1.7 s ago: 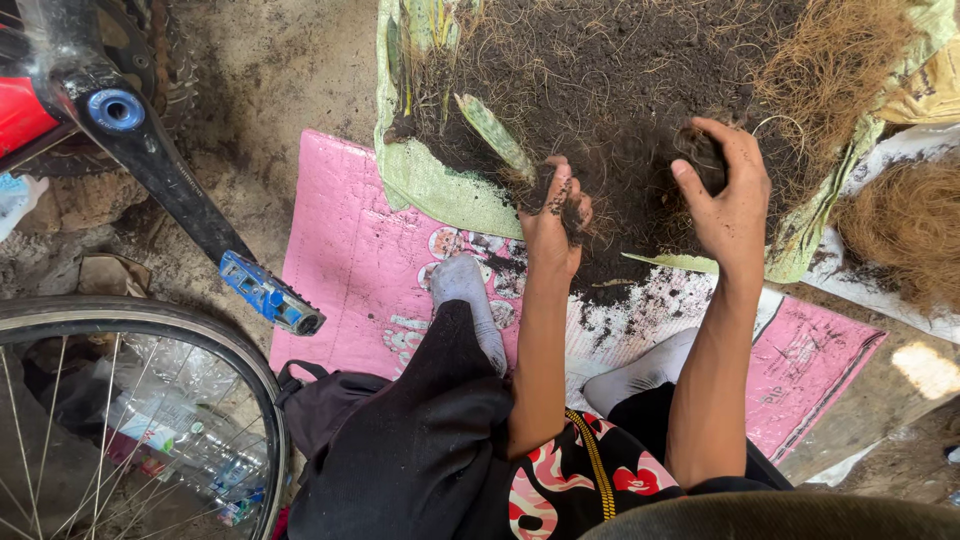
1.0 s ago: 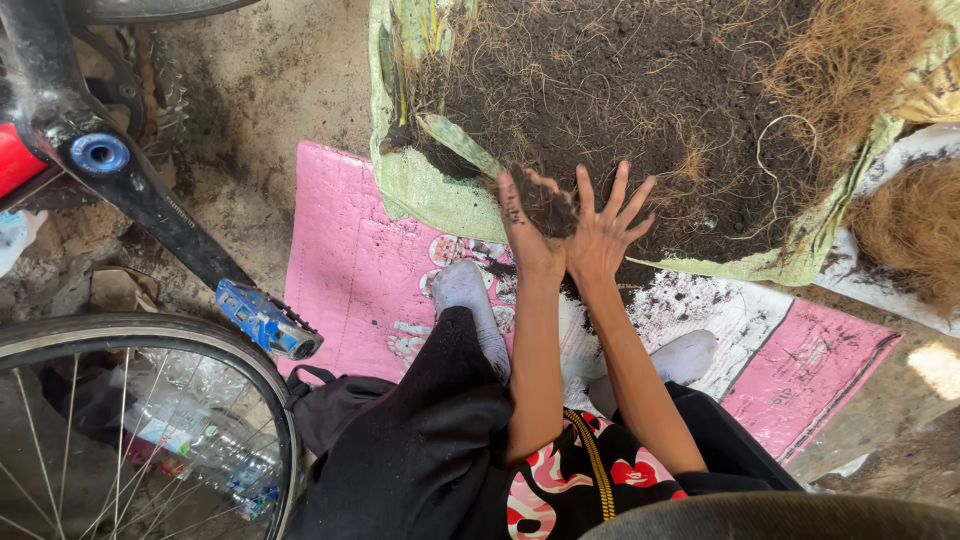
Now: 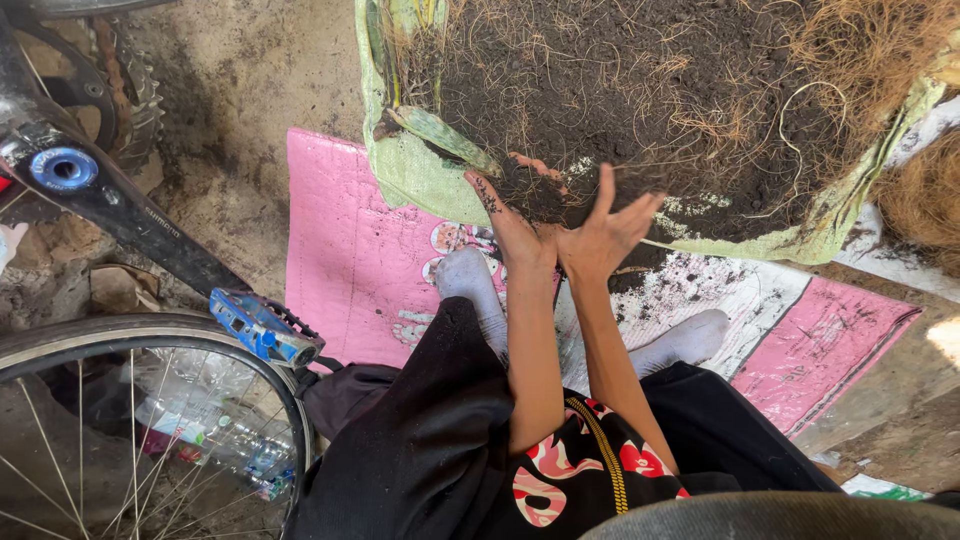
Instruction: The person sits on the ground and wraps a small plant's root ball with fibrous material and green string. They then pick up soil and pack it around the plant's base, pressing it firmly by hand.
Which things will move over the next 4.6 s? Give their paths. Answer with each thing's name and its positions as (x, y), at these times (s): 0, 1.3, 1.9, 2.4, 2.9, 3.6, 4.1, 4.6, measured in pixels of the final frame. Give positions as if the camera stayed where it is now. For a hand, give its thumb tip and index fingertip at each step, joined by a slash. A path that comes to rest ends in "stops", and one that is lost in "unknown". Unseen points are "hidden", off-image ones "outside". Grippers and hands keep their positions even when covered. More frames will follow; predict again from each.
small green plant with soil root ball: (510, 177) (521, 186) (508, 185) (515, 185) (506, 184) (560, 164) (550, 166) (535, 156)
small pale wooden stick: hidden hidden hidden hidden (644, 122) (657, 85) (656, 53) (656, 53)
left hand: (468, 174)/(516, 159) (484, 178)/(530, 168) (471, 179)/(515, 169) (479, 181)/(523, 152) (478, 186)/(523, 168) (534, 175)/(553, 161) (559, 172)/(554, 165) (580, 167)/(565, 145)
right hand: (564, 209)/(610, 169) (557, 236)/(580, 214) (579, 238)/(586, 217) (702, 159)/(722, 143) (568, 193)/(619, 135) (607, 209)/(617, 155) (631, 192)/(650, 153) (578, 133)/(602, 87)

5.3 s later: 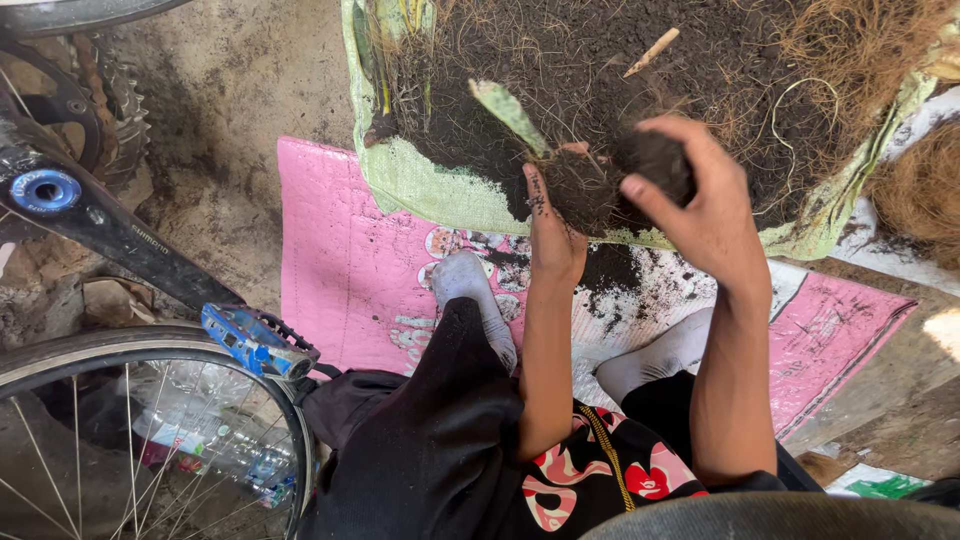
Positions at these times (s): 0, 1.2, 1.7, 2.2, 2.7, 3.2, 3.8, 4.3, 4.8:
small green plant with soil root ball: (555, 165) (538, 201) (510, 190) (509, 182) (516, 168) (551, 165) (557, 172) (570, 188) (592, 213)
left hand: (526, 169)/(571, 147) (504, 176)/(521, 181) (506, 166)/(525, 193) (515, 158)/(532, 180) (497, 176)/(527, 155) (535, 175)/(574, 157) (533, 177)/(567, 144) (590, 174)/(603, 157) (642, 210)/(646, 200)
right hand: (634, 185)/(652, 137) (589, 212)/(581, 193) (670, 146)/(678, 119) (601, 128)/(665, 76) (606, 153)/(608, 116) (604, 220)/(602, 170) (582, 204)/(587, 166) (682, 192)/(646, 143) (708, 185)/(705, 128)

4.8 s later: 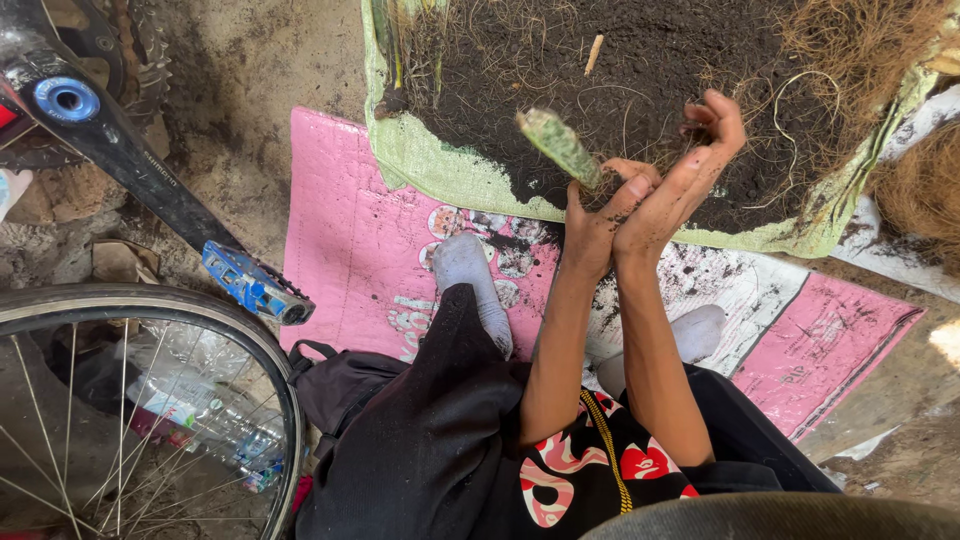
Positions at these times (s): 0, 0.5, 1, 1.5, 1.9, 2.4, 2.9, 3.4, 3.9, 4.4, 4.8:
small green plant with soil root ball: (594, 183) (574, 171) (547, 165) (537, 141) (535, 132) (564, 160) (553, 168) (518, 175) (532, 159) (566, 154) (579, 151)
left hand: (643, 184)/(647, 176) (617, 157)/(604, 182) (573, 138)/(570, 150) (560, 135)/(555, 136) (564, 131)/(564, 121) (526, 157)/(569, 142) (547, 163)/(569, 149) (556, 171)/(552, 160) (578, 173)/(569, 160) (540, 160)/(552, 148) (555, 159)/(592, 142)
right hand: (705, 149)/(704, 98) (688, 122)/(674, 81) (656, 67)/(728, 5) (608, 62)/(623, 31) (628, 85)/(645, 67) (599, 196)/(579, 151) (610, 206)/(585, 156) (618, 148)/(689, 113) (597, 158)/(610, 136) (626, 152)/(652, 107) (599, 214)/(591, 157)

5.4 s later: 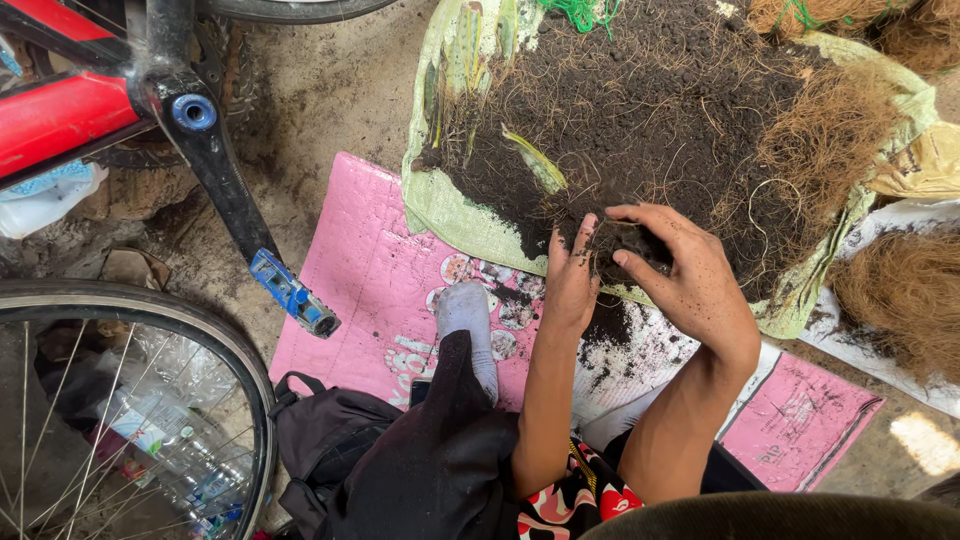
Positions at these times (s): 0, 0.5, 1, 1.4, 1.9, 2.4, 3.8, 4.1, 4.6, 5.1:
small green plant with soil root ball: (576, 210) (549, 220) (526, 219) (528, 211) (549, 213) (561, 218) (565, 228) (551, 226) (539, 222) (550, 215)
left hand: (585, 224)/(583, 205) (569, 224)/(554, 215) (562, 223)/(530, 205) (563, 217)/(542, 199) (523, 219)/(547, 207) (548, 217)/(568, 204) (580, 236)/(566, 219) (576, 234)/(549, 213) (561, 215)/(546, 202) (525, 220)/(556, 203)
right hand: (614, 257)/(613, 211) (603, 250)/(599, 217) (617, 228)/(662, 171) (590, 202)/(586, 169) (637, 208)/(649, 183) (599, 267)/(601, 220) (626, 255)/(632, 214) (675, 202)/(703, 159) (580, 203)/(600, 177) (600, 194)/(604, 178)

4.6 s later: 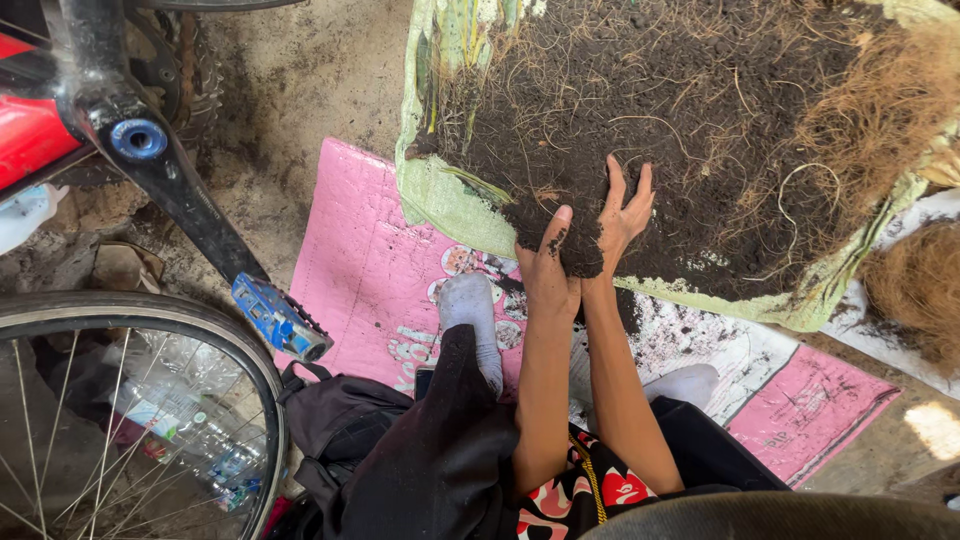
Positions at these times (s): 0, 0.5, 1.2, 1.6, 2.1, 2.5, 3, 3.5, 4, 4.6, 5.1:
small green plant with soil root ball: (540, 219) (553, 209) (573, 211) (571, 215) (559, 232) (561, 231) (545, 240) (585, 242) (595, 231) (570, 239) (530, 220)
left hand: (565, 214)/(549, 193) (524, 216)/(560, 194) (543, 212)/(585, 200) (538, 217)/(567, 201) (597, 235)/(590, 209) (600, 236)/(593, 212) (528, 240)/(537, 223) (608, 255)/(552, 200) (620, 247)/(576, 202) (620, 233)/(616, 228) (566, 210)/(553, 202)
right hand: (587, 191)/(612, 162) (610, 183)/(616, 164) (599, 279)/(592, 233) (616, 270)/(609, 229) (648, 211)/(600, 184) (657, 212)/(608, 190) (625, 195)/(559, 185) (657, 185)/(577, 229) (636, 184)/(597, 200) (687, 189)/(649, 152) (641, 171)/(656, 154)

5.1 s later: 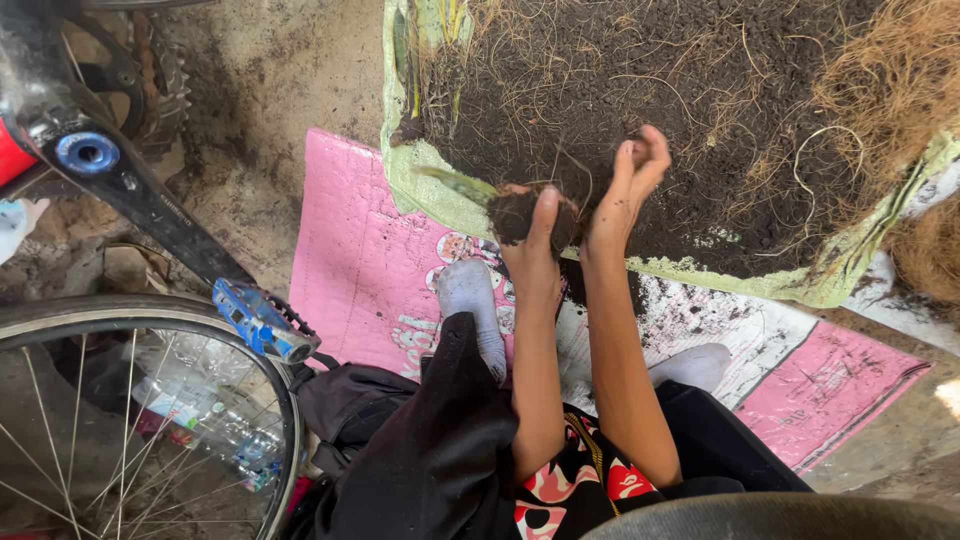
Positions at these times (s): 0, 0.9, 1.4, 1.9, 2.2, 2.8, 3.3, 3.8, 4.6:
small green plant with soil root ball: (513, 207) (543, 178) (589, 198) (593, 211) (587, 214) (576, 227) (529, 223) (590, 236) (595, 240)
left hand: (550, 194)/(536, 186) (594, 209)/(584, 190) (566, 200)/(601, 180) (558, 205)/(593, 184) (563, 208)/(593, 183) (552, 202)/(591, 185) (557, 221)/(558, 196) (638, 251)/(637, 228) (640, 250)/(632, 239)
right hand: (631, 146)/(647, 126) (604, 151)/(624, 142) (767, 170)/(697, 179) (657, 203)/(637, 180) (677, 208)/(651, 189) (660, 206)/(640, 196) (567, 227)/(561, 214) (680, 253)/(654, 226) (703, 189)/(650, 190)

